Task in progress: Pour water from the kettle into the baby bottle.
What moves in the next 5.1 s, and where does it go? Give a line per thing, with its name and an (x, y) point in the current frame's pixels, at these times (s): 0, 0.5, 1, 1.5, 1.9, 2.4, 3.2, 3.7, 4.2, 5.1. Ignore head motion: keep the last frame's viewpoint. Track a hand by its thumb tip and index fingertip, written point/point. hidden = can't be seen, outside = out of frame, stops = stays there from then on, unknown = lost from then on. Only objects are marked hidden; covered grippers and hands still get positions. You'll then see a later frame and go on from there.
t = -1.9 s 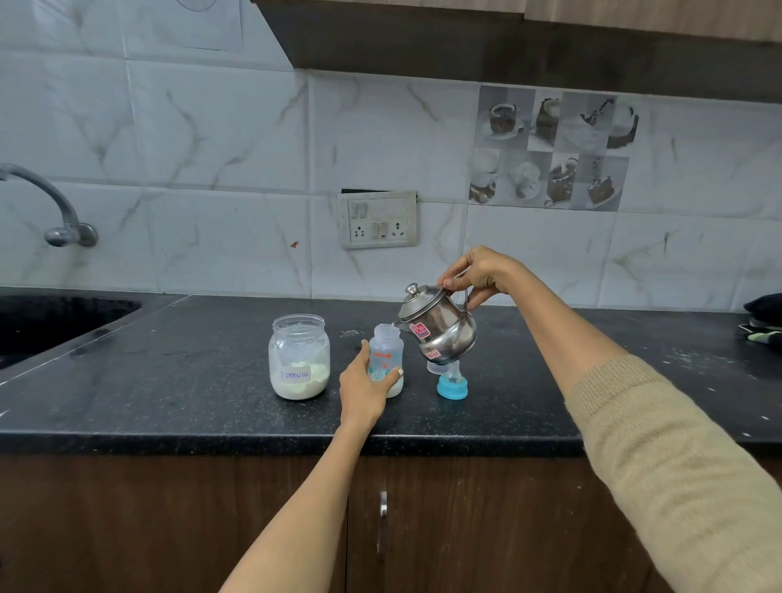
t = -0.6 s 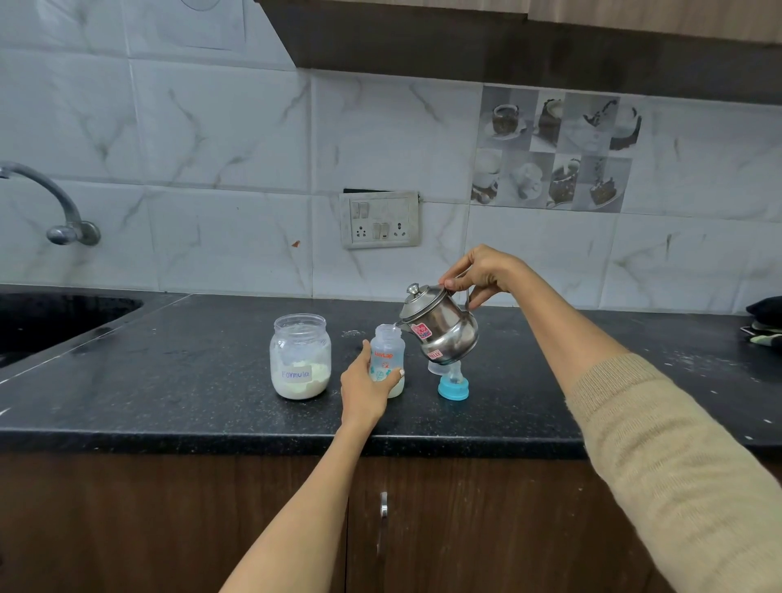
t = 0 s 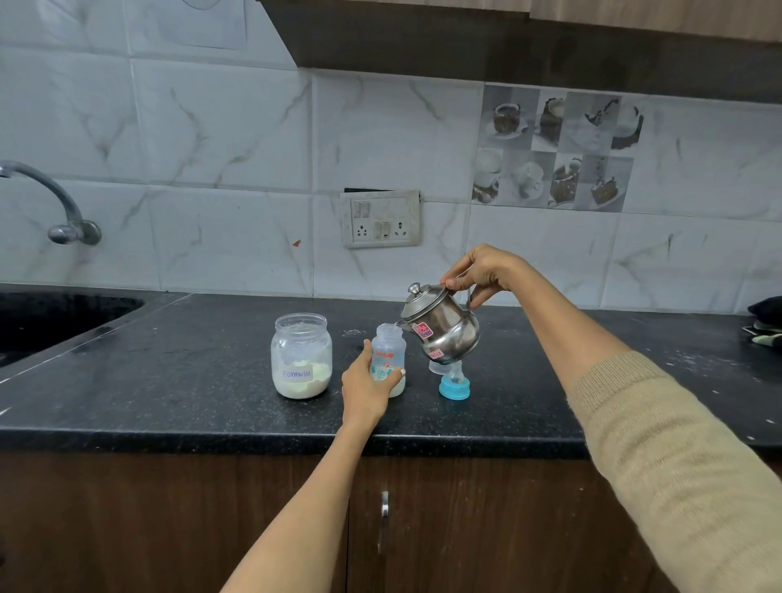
left hand: (398, 371)/(364, 341) (399, 371)/(365, 341) (399, 371)/(365, 341) (400, 371)/(364, 340) (399, 371)/(364, 341) (400, 371)/(365, 341) (398, 370)/(364, 341) (401, 370)/(372, 342) stops

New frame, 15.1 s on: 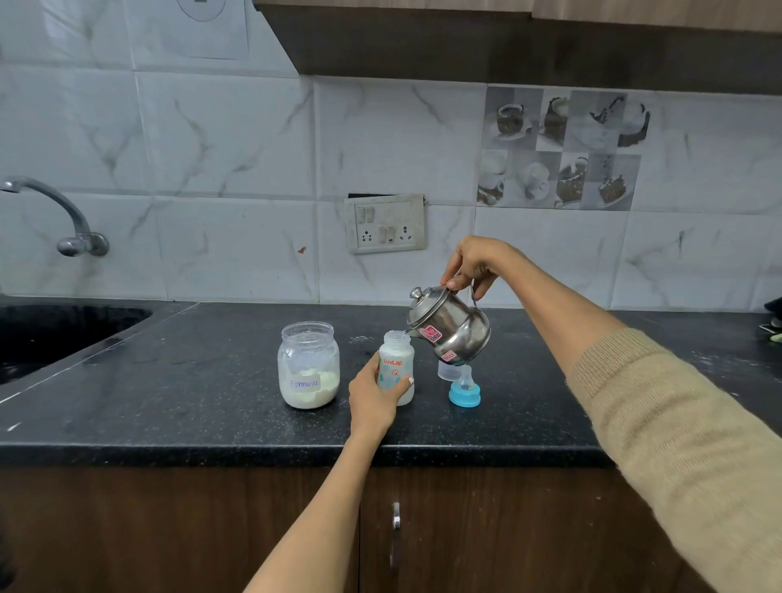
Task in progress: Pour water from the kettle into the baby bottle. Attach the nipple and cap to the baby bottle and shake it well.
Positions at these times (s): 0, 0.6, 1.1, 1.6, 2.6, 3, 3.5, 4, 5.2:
small steel kettle: (450, 325) (447, 331) (428, 315) (396, 326) stops
bottle nipple with blue ring: (464, 391) (464, 391) (464, 391) (464, 391) (464, 391) (464, 391) (458, 388) (417, 319) (396, 334)
right hand: (453, 289)/(442, 283) (457, 298)/(450, 293) (449, 297)/(447, 293) (418, 320)/(416, 315) (450, 320)/(452, 313) (434, 372)/(447, 346) (446, 382)/(446, 373) (395, 319)/(400, 307) (394, 347)/(379, 334)

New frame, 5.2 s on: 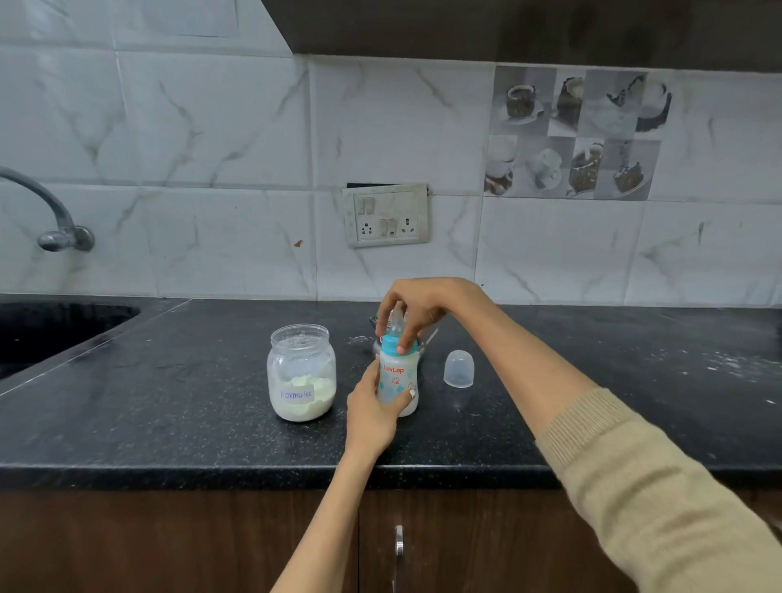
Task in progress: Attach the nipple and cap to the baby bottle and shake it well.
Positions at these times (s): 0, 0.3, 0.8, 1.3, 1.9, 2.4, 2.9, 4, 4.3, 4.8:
left hand: (412, 390)/(387, 357) (411, 390)/(385, 356) (410, 391)/(382, 356) (412, 390)/(382, 355) (411, 390)/(385, 356) (412, 388)/(384, 356) (410, 389)/(383, 356) (426, 389)/(396, 366) (409, 381)/(392, 374) (424, 384)/(391, 370)
right hand: (396, 354)/(380, 339) (397, 353)/(383, 338) (366, 332)/(360, 314) (393, 346)/(386, 336) (375, 337)/(410, 330) (385, 349)/(415, 336) (369, 341)/(417, 339) (374, 344)/(397, 343) (385, 329)/(407, 334) (460, 317)/(475, 326)

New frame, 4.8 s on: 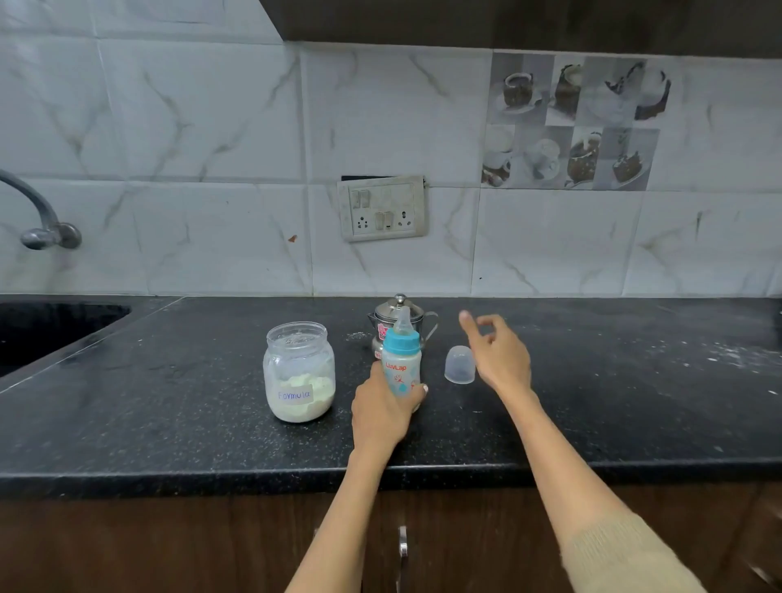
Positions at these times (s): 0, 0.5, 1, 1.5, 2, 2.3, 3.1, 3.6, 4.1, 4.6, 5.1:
clear printed baby bottle: (402, 374) (402, 375) (401, 373) (395, 378) (397, 369) (395, 378) (416, 343) (409, 373) (411, 379) (413, 366) (405, 377)
bottle nipple with blue ring: (402, 337) (402, 337) (403, 336) (398, 343) (398, 341) (399, 338) (429, 296) (413, 332) (412, 339) (424, 323) (407, 336)
clear plastic bottle cap: (459, 364) (457, 282) (402, 323) (398, 327) (400, 324) (400, 323) (436, 280) (415, 316) (414, 323) (429, 309) (409, 316)
left hand: (426, 381)/(392, 368) (426, 384)/(392, 366) (424, 386)/(394, 368) (407, 379)/(392, 364) (405, 376)/(393, 364) (407, 379)/(355, 350) (444, 403)/(347, 351) (428, 398)/(406, 377) (429, 402)/(409, 377) (439, 409)/(369, 354) (436, 413)/(381, 359)
right hand: (462, 312)/(476, 322) (439, 278)/(462, 255) (380, 344)/(386, 304) (377, 348)/(396, 302) (376, 346)/(396, 303) (377, 341)/(393, 302) (405, 304)/(431, 264) (384, 337)/(411, 292) (406, 385)/(405, 346) (412, 369)/(412, 337) (401, 377)/(402, 344)

